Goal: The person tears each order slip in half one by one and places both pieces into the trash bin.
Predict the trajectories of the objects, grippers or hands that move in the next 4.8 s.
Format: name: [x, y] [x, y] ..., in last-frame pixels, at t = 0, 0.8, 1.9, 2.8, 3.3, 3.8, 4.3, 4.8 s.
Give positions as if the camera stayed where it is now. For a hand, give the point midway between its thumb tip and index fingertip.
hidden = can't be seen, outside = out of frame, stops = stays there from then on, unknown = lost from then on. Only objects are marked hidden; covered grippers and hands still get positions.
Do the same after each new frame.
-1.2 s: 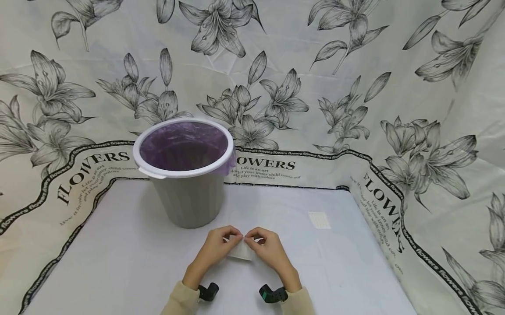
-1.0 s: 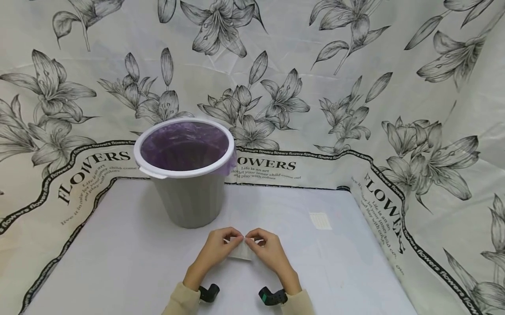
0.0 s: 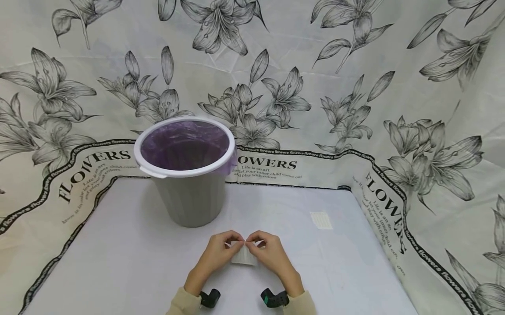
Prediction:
white paper order slip: [245, 255] [243, 257] [240, 256] [239, 257] [240, 246] [243, 244] [246, 248] [248, 246]
torn half of white order slip: hidden hidden hidden hidden hidden [228, 243] [222, 239] [210, 238]
left hand: [252, 241] [251, 241] [249, 243] [247, 241] [242, 237] [235, 234] [225, 231] [214, 231]
right hand: [255, 241] [254, 242] [251, 246] [252, 245] [256, 241] [261, 240] [263, 239] [265, 237]

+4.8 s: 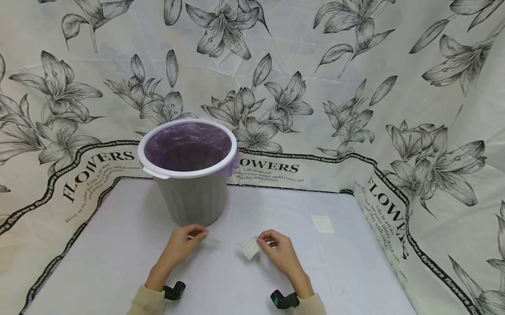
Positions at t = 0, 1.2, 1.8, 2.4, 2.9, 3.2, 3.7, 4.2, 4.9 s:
white paper order slip: [249, 249] [241, 242] [230, 227] [213, 206] [206, 179] [205, 165] [209, 150] [210, 148] [212, 155]
torn half of white order slip: [211, 240] [184, 247] [180, 238] [178, 229] [174, 213] [175, 202] [176, 179] [179, 158] [177, 153]
left hand: [216, 233] [198, 235] [194, 230] [189, 221] [185, 209] [186, 199] [185, 177] [186, 155] [187, 148]
right hand: [266, 239] [256, 231] [243, 218] [229, 198] [225, 170] [224, 156] [229, 141] [226, 141] [223, 145]

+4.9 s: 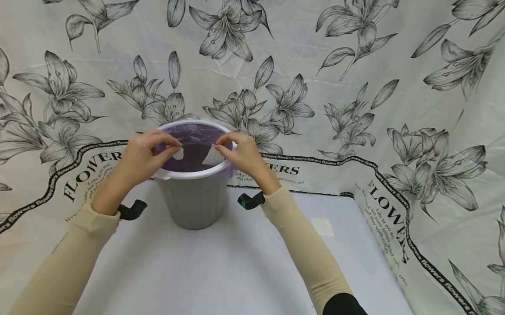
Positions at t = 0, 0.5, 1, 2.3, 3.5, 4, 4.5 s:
left hand: [188, 149] [189, 150] [193, 149] [253, 217] [259, 233] [258, 233] [266, 234]
right hand: [225, 147] [229, 142] [245, 150] [301, 209] [328, 222] [334, 219] [333, 221]

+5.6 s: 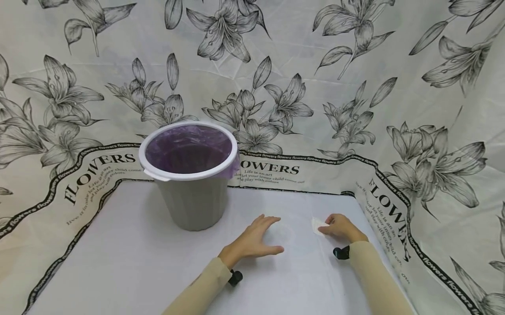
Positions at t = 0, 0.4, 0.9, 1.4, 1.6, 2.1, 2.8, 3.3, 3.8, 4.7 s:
white paper order slip: [320, 227] [316, 227] [298, 234] [289, 244] [288, 245] [280, 246] [269, 252] [255, 255] [249, 252] [245, 256]
left hand: [290, 232] [295, 231] [297, 225] [292, 234] [290, 235] [282, 239] [272, 239] [260, 239] [255, 240] [253, 240]
right hand: [331, 227] [325, 225] [306, 230] [297, 238] [296, 239] [289, 237] [277, 239] [264, 241] [260, 238] [256, 242]

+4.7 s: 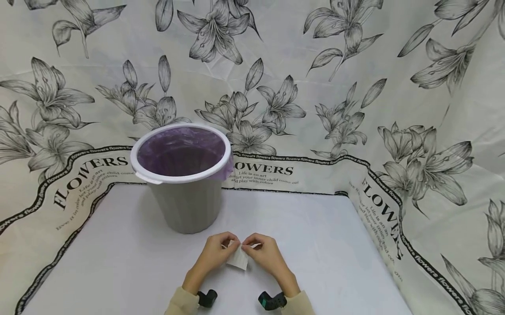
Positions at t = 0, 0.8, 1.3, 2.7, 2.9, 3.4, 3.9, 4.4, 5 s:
white paper order slip: [239, 258] [237, 261] [234, 258] [235, 255] [236, 254] [234, 254] [241, 256] [246, 255] [246, 250]
right hand: [250, 244] [249, 247] [249, 247] [251, 245] [251, 246] [250, 245] [252, 244] [257, 242] [260, 240]

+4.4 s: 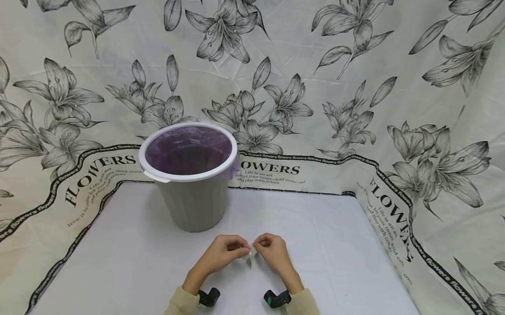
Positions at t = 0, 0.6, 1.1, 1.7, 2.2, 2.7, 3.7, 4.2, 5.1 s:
white paper order slip: [252, 255] [252, 249] [255, 247] [254, 244] [249, 226] [241, 189] [210, 155] [203, 158] [204, 160]
torn half of white order slip: hidden [239, 258] [230, 257] [207, 262] [192, 252] [189, 211] [177, 157] [178, 158] [176, 162]
left hand: [258, 249] [252, 243] [243, 242] [225, 249] [211, 241] [203, 201] [189, 147] [191, 148] [188, 152]
right hand: [263, 242] [266, 240] [269, 237] [263, 233] [256, 215] [251, 182] [224, 144] [217, 148] [214, 150]

